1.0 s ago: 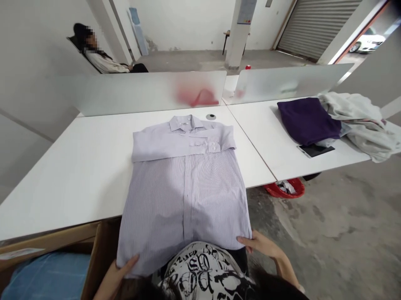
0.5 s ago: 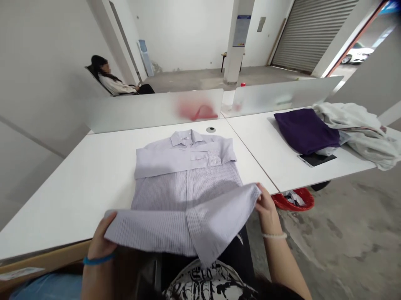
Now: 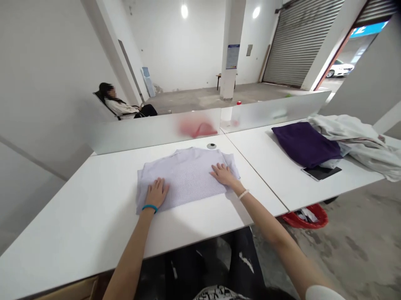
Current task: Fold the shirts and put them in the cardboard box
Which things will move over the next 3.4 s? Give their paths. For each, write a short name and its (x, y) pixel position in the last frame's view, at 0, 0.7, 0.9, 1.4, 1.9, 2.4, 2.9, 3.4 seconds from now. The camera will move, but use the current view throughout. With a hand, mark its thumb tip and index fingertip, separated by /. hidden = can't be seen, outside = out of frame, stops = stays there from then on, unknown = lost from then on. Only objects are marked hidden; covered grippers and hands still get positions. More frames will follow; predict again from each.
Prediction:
lavender striped shirt: (187, 177) (193, 196) (197, 203) (195, 195) (194, 197) (209, 205) (209, 203) (209, 201)
left hand: (167, 181)/(163, 176) (172, 212)/(168, 199) (173, 223)/(169, 208) (169, 198)/(165, 189) (225, 230)/(229, 223) (191, 216)/(193, 209) (200, 174)/(199, 167) (211, 173)/(205, 166)

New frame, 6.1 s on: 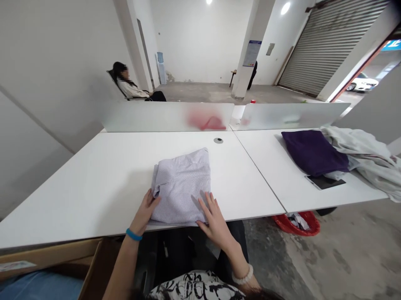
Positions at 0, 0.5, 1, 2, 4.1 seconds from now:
lavender striped shirt: (182, 188) (180, 191) (185, 201) (188, 206) hidden
left hand: (158, 195)/(153, 187) (145, 206)/(142, 192) (179, 202)/(170, 187) (172, 182)/(169, 176) (181, 211)/(182, 204)
right hand: (202, 220)/(199, 200) (208, 229)/(188, 218) (210, 244)/(193, 234) (217, 230)/(214, 221) (227, 202)/(223, 203)

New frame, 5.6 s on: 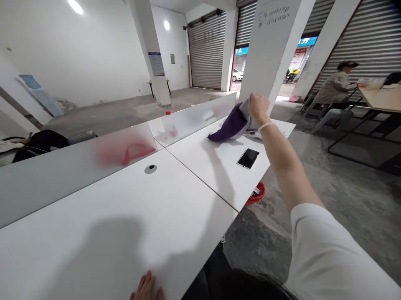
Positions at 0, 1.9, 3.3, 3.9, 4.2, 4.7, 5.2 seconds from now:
light grey button-up shirt: (248, 117) outside (138, 287) outside outside (103, 280) (127, 273)
dark purple garment: (231, 125) (213, 181) stops
right hand: (253, 96)/(252, 100) (198, 154)/(195, 154) (158, 233)/(163, 227) (267, 170)/(266, 172) (221, 197)/(224, 182) (215, 171)/(207, 173) (204, 172)/(205, 168)

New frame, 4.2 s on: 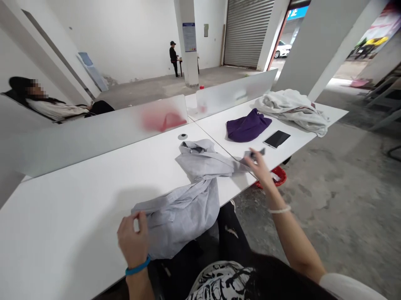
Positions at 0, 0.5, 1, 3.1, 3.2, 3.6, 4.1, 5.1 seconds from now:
light grey button-up shirt: (191, 196) (176, 165) (181, 178) (182, 190) (185, 190) (190, 196) (185, 198) (171, 203)
left hand: (147, 212)/(145, 210) (102, 178)/(101, 170) (103, 178)/(96, 170) (242, 247)/(238, 250) (233, 227)/(231, 234) (174, 189)/(172, 181) (206, 266)/(209, 267) (80, 221)/(87, 218)
right hand: (245, 160)/(249, 150) (245, 134)/(238, 135) (232, 138)/(233, 135) (225, 209)/(219, 216) (225, 210)/(220, 214) (238, 189)/(233, 183) unknown

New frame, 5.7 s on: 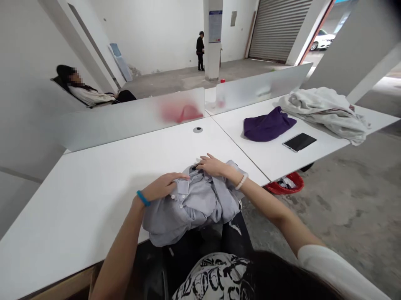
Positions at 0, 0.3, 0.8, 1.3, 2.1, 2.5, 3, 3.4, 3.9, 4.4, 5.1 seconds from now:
light grey button-up shirt: (191, 204) (192, 203) (194, 202) (200, 202) (197, 207) (198, 179) (180, 144) (162, 144) (174, 180) (177, 182) (178, 180)
left hand: (176, 184)/(188, 181) (183, 181)/(188, 184) (193, 162)/(183, 163) (189, 151)/(186, 154) (190, 159)/(186, 159) (164, 149)/(147, 118) (112, 208)/(120, 195) unknown
right hand: (206, 169)/(197, 169) (212, 172)/(209, 169) (206, 176)/(206, 177) (214, 168)/(207, 171) (194, 161)/(199, 162) (179, 107)/(160, 90) outside (168, 40)/(167, 33) (216, 164)/(222, 172) (229, 212)/(227, 212) (254, 175)/(253, 183)

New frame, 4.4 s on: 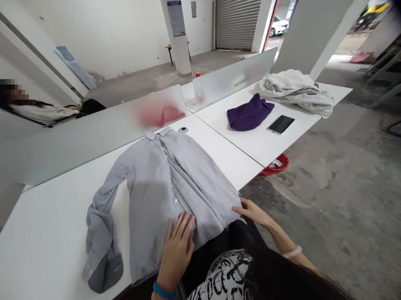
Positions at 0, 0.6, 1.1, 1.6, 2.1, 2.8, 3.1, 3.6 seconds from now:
light grey button-up shirt: (172, 192) (174, 192) (169, 193) (173, 192) (170, 193) (176, 194) (180, 193) (181, 191)
left hand: (185, 237)/(193, 217) (153, 245)/(150, 244) (178, 243)/(178, 240) (151, 244)/(150, 242) (164, 249)/(169, 244) (154, 250)/(152, 233) (157, 264)/(153, 247) (172, 172)/(176, 172)
right hand: (233, 209)/(230, 208) (252, 168)/(252, 175) (244, 160)/(240, 158) (228, 194)/(230, 199) (200, 243)/(203, 241) (239, 189)/(241, 186) (260, 175)/(259, 173) (209, 219)/(208, 219)

